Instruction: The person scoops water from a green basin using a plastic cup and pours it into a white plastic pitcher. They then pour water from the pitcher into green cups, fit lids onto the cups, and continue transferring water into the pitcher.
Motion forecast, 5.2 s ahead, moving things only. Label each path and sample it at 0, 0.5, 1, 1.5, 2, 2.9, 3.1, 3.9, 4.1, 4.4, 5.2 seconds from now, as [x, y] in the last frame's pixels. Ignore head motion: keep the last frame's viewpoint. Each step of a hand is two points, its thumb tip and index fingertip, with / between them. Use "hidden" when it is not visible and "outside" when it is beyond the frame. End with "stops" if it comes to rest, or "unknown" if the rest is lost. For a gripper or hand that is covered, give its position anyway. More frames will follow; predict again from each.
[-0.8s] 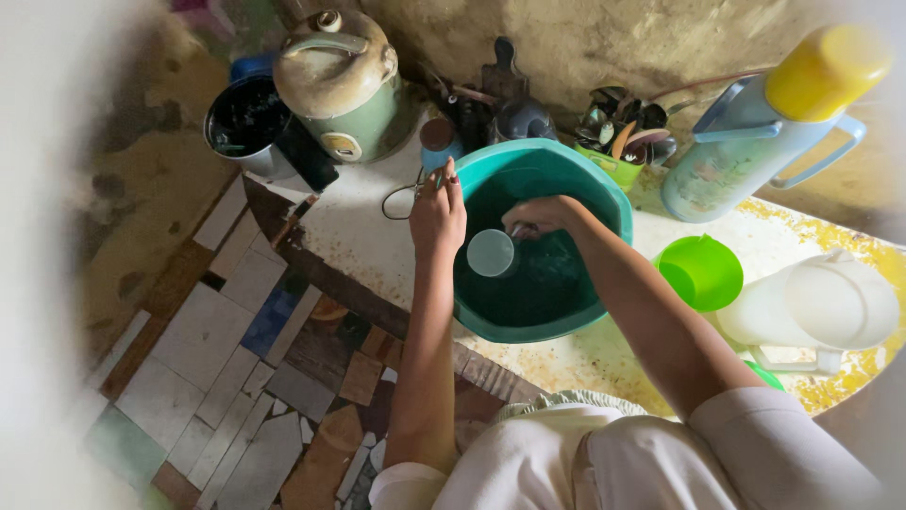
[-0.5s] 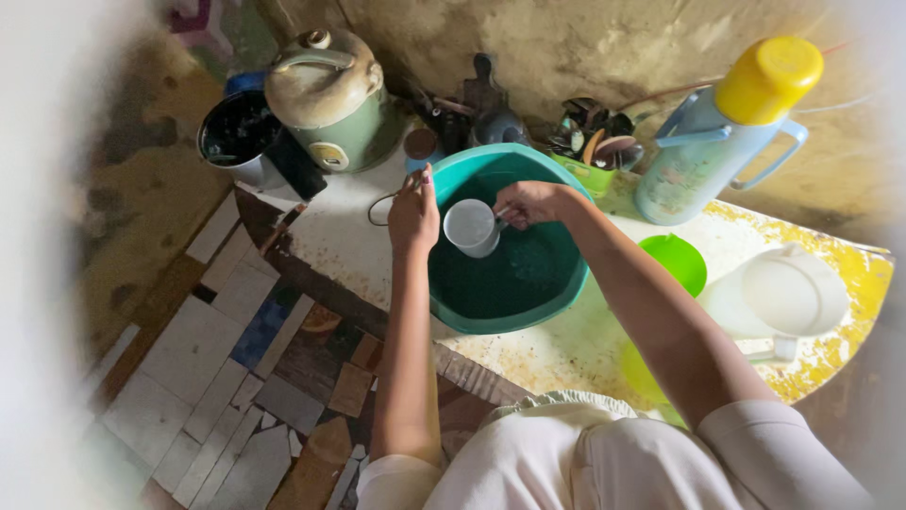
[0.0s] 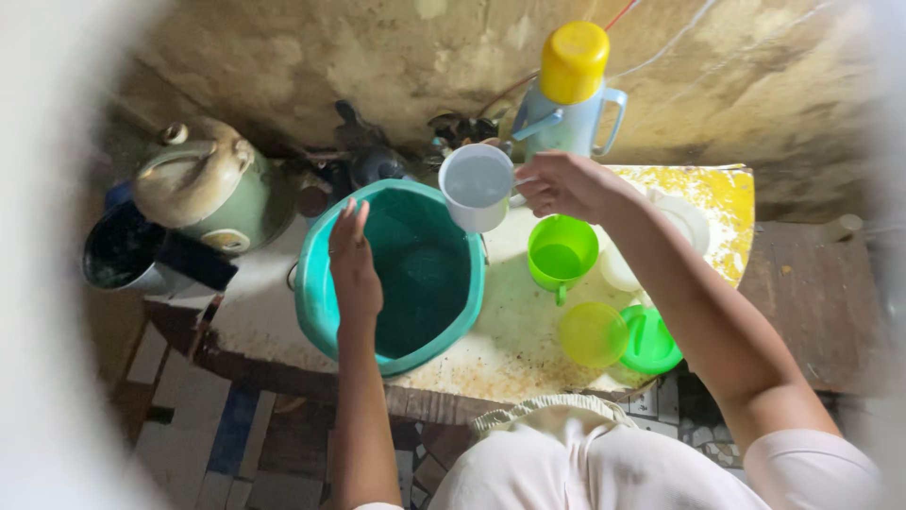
white plastic cup with handle: [477, 187] [659, 185] [703, 207] [747, 212] [757, 205] [739, 210] [716, 215] [441, 212] [406, 278] [438, 285] [427, 298]
left hand: [364, 235]/[367, 205] [561, 248]/[541, 218] [554, 266]/[534, 237] [662, 263]/[631, 190] [674, 272]/[634, 188] [669, 279]/[636, 195] [669, 282]/[633, 196] [374, 233]/[336, 204] [338, 247]/[299, 229] [346, 255]/[309, 234] [343, 251]/[309, 226]
right hand: [522, 172]/[544, 178] [701, 191]/[709, 204] [741, 226]/[747, 240] [763, 228]/[760, 236] [750, 222]/[758, 239] [712, 253]/[720, 251] [702, 256]/[711, 257] [475, 228]/[477, 224] [415, 273]/[426, 264] [420, 291]/[426, 281] [423, 296]/[431, 291]

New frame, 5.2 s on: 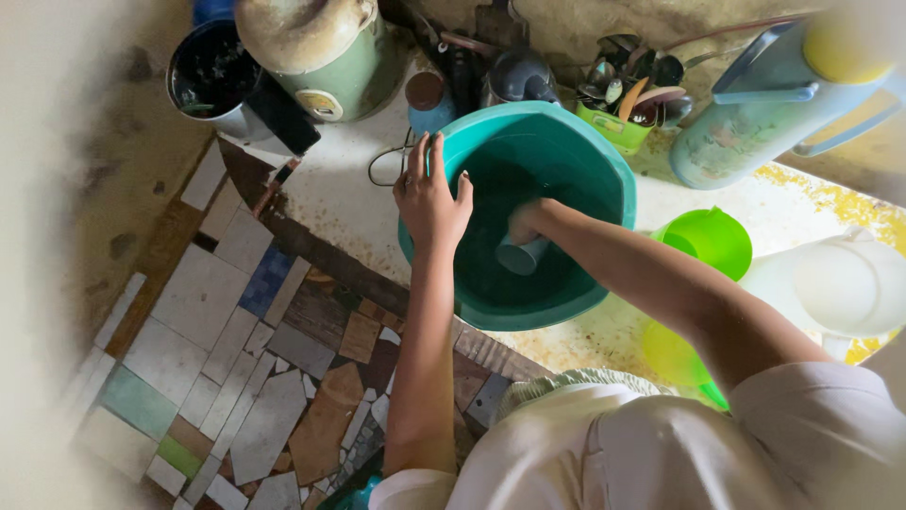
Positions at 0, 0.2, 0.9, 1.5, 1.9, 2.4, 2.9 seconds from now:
white plastic cup with handle: [520, 252] [510, 261] [551, 201] outside outside outside outside
left hand: [461, 176]/[436, 135] [459, 176]/[435, 136] [414, 154]/[425, 118] [815, 232]/[837, 193] [832, 280]/[838, 216] [833, 345]/[837, 233] [835, 348]/[839, 241]
right hand: [517, 249]/[525, 245] [501, 250]/[513, 252] [597, 189]/[582, 206] outside outside outside outside

